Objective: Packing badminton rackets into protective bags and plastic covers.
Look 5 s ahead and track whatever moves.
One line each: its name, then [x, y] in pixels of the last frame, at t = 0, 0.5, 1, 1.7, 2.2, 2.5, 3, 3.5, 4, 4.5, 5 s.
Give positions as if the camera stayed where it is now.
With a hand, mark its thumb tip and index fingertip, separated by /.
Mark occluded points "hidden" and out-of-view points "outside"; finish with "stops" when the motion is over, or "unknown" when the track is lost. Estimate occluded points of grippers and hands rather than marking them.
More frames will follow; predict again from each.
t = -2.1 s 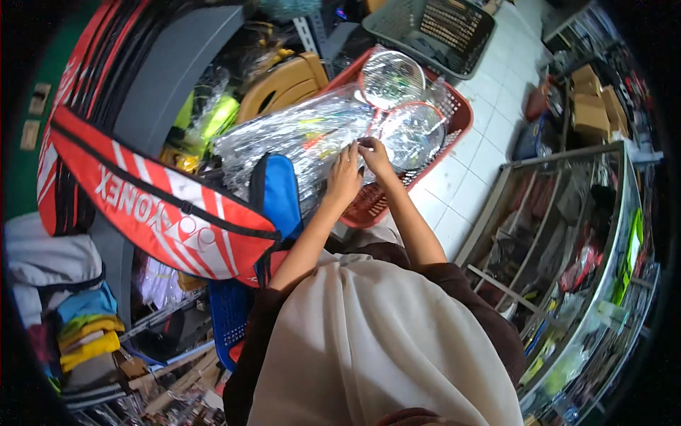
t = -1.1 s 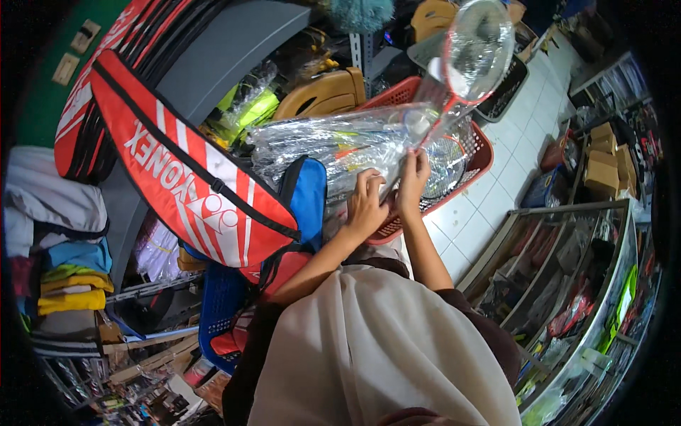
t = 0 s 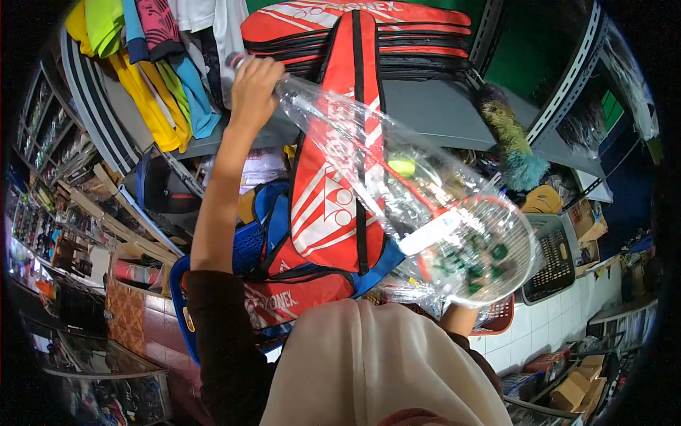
red and white badminton racket in plastic sleeve: [426, 206] [383, 173] [360, 120] [443, 86] [448, 91] [457, 99] [413, 112] [365, 177] [342, 172] [321, 148] [327, 166]
red Yonex racket bag: [340, 160] [340, 160] [340, 160] [340, 152] [338, 148] [335, 149] [341, 155] [317, 160] [314, 168] [317, 165] [321, 161]
left hand: [282, 81]/[285, 70] [363, 26]/outside [320, 73]/[313, 58] [382, 197]/[367, 164] [380, 200]/[369, 188] [378, 205]/[371, 202] [367, 202]/[364, 201] [342, 192]/[341, 192] [296, 101]/[278, 99] [285, 81]/[302, 85] [300, 48]/[325, 53]
right hand: [483, 266]/[463, 227] [414, 227]/[409, 223] [394, 185]/[392, 180] [449, 159]/[453, 150] [454, 166]/[460, 153] [463, 169]/[464, 161] [422, 175]/[419, 173] [370, 245]/[367, 227] [341, 238]/[345, 202] [306, 158]/[305, 118] [329, 67]/[384, 26]

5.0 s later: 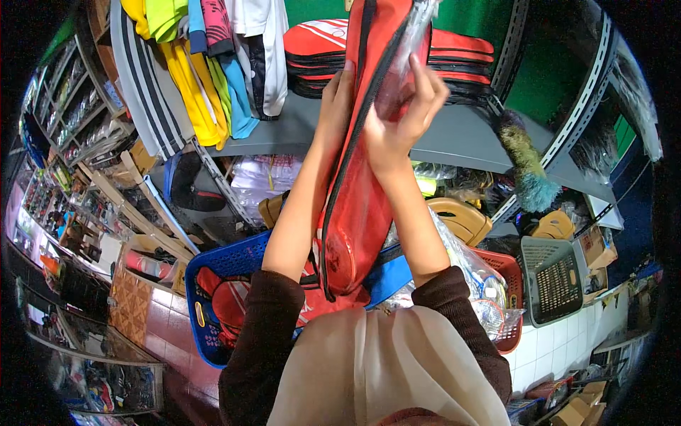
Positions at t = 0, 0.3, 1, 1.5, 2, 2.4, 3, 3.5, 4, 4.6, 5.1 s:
red and white badminton racket in plastic sleeve: [367, 170] [378, 173] [352, 182] hidden hidden hidden hidden hidden hidden hidden hidden
red Yonex racket bag: [353, 170] [362, 171] [344, 185] [350, 190] [353, 187] [350, 186] [355, 182] [342, 181] [344, 176] [355, 156] [352, 153]
left hand: [345, 66]/[364, 72] [365, 54]/[365, 45] outside/[388, 6] [381, 4]/[395, 13] [398, 20]/[387, 5] [377, 29]/[377, 28] [369, 6]/[366, 22] outside [362, 47]/[347, 38] [374, 74]/[345, 54] [347, 63]/[352, 65]
right hand: [373, 85]/[423, 55] [377, 52]/[430, 11] [349, 111]/[380, 49] [377, 87]/[388, 60] [404, 46]/[408, 24] [401, 48]/[410, 36] [405, 54]/[403, 46] [370, 120]/[371, 117] [374, 120]/[374, 119] [374, 166]/[378, 165] [372, 173]/[374, 172]

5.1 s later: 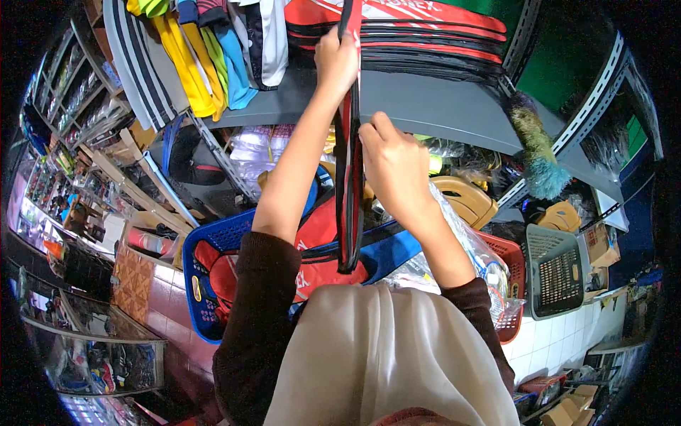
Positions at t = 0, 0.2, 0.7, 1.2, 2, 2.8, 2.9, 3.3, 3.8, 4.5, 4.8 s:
red Yonex racket bag: [349, 122] [333, 115] [353, 129] [353, 135] [376, 163] [391, 127] [399, 117] [414, 124] [401, 12] outside outside
left hand: [346, 29]/[352, 33] [331, 12]/[328, 16] [370, 82]/[360, 72] [352, 67]/[356, 67] [319, 146]/[345, 135] [359, 217]/[370, 175] [344, 193]/[360, 157] [333, 176]/[349, 150] [328, 67]/[352, 42] [331, 21]/[328, 2] [327, 25]/[324, 7]
right hand: [369, 143]/[372, 141] [364, 187]/[365, 184] [378, 171]/[382, 170] [357, 259]/[355, 251] [378, 171]/[422, 136] [440, 138]/[455, 133] [442, 138]/[460, 131] [416, 153]/[492, 157] [387, 63]/[383, 54] [364, 15]/[360, 0] [360, 18]/[360, 3]

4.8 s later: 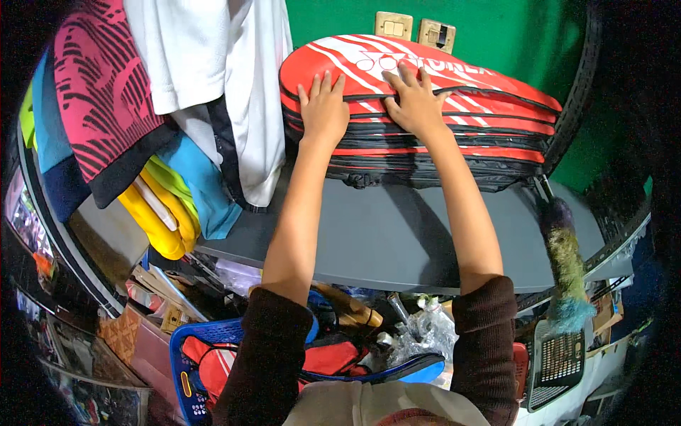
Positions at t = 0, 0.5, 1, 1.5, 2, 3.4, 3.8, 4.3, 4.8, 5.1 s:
red Yonex racket bag: [410, 72] [422, 74] [446, 81] [435, 82] [445, 88] [522, 292] stops
red Yonex racket bag: [223, 365] [223, 365] [223, 365] [223, 365] [223, 365] [223, 365] [262, 422] outside outside outside
left hand: [343, 104]/[340, 76] [370, 106]/[361, 87] [491, 128]/[495, 100] [497, 117]/[496, 81] [505, 121]/[508, 82] [329, 384]/[320, 370] [332, 406]/[322, 383] [330, 403]/[324, 399] [350, 389]/[352, 378] [358, 378]/[354, 370]
right hand: [389, 99]/[390, 74] [406, 105]/[422, 77] [514, 100]/[524, 83] [515, 108]/[519, 90] [514, 118]/[510, 103] [375, 370]/[381, 345] [344, 399]/[346, 385] [359, 397]/[356, 390] [376, 390]/[371, 386] [377, 382]/[382, 374]

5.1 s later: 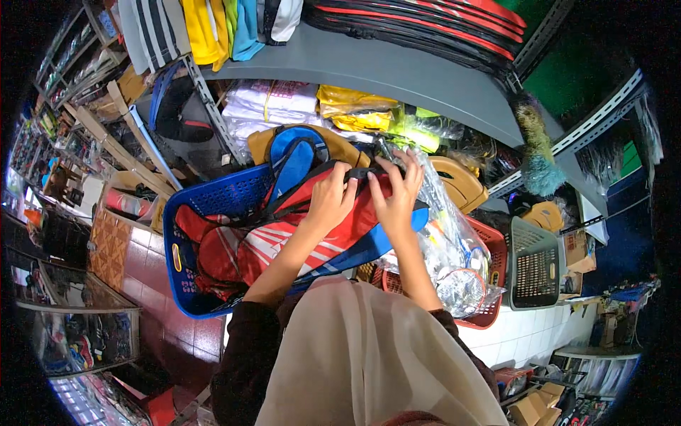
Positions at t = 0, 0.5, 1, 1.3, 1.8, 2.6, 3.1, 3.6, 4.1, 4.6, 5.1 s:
red Yonex racket bag: [314, 234] [329, 224] [327, 220] [322, 220] [335, 204] [390, 119] [405, 125] [395, 142] [395, 151] [390, 164] [410, 160]
left hand: [355, 178]/[351, 170] [349, 150]/[357, 166] [350, 164]/[343, 150] [360, 184]/[355, 181] [359, 166]/[354, 172] outside [343, 66]/[339, 56] [337, 211]/[322, 189] [350, 213]/[341, 187] [357, 227]/[350, 198] [432, 255]/[444, 237]
right hand: [373, 177]/[378, 164] [352, 196]/[371, 168] [361, 188]/[368, 168] [374, 168]/[374, 163] [406, 139]/[410, 130] [370, 139]/[432, 112] [437, 137]/[440, 131] [422, 158]/[439, 151] [432, 195]/[446, 186] [408, 230]/[419, 217] [446, 261]/[448, 254]

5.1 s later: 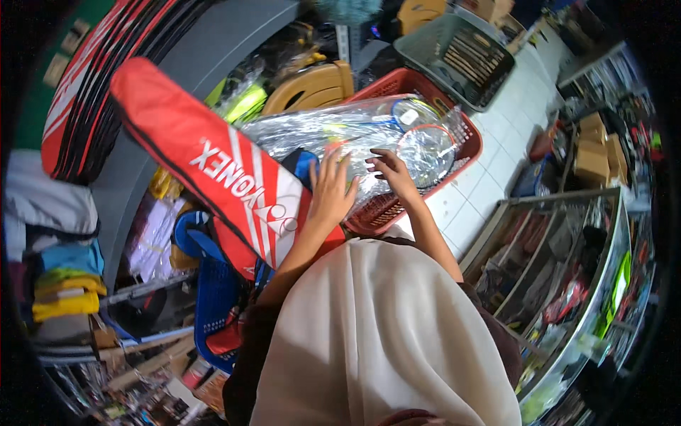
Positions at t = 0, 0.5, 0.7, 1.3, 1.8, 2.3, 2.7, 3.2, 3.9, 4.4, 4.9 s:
orange and black badminton racket in plastic sleeve: [402, 176] [394, 176] [387, 175] [407, 178] [418, 137] [333, 71] [192, 96] [147, 132] [142, 141] [122, 163] [144, 207]
left hand: [355, 178]/[344, 154] [361, 198]/[362, 182] [355, 199]/[356, 182] [370, 196]/[370, 188] [384, 193]/[377, 180] [356, 174]/[363, 174] [288, 173]/[309, 178] [243, 226]/[270, 211] [212, 259]/[217, 237] [62, 172]/[68, 166] [96, 201]/[102, 198]
right hand: [375, 162]/[372, 152] [384, 175]/[380, 177] [373, 170]/[370, 174] [400, 171]/[400, 170] [417, 138]/[418, 139] [335, 122]/[345, 101] [225, 135]/[224, 112] [180, 131]/[189, 98] [215, 207]/[224, 218] [188, 183]/[183, 168] [113, 94]/[113, 79]

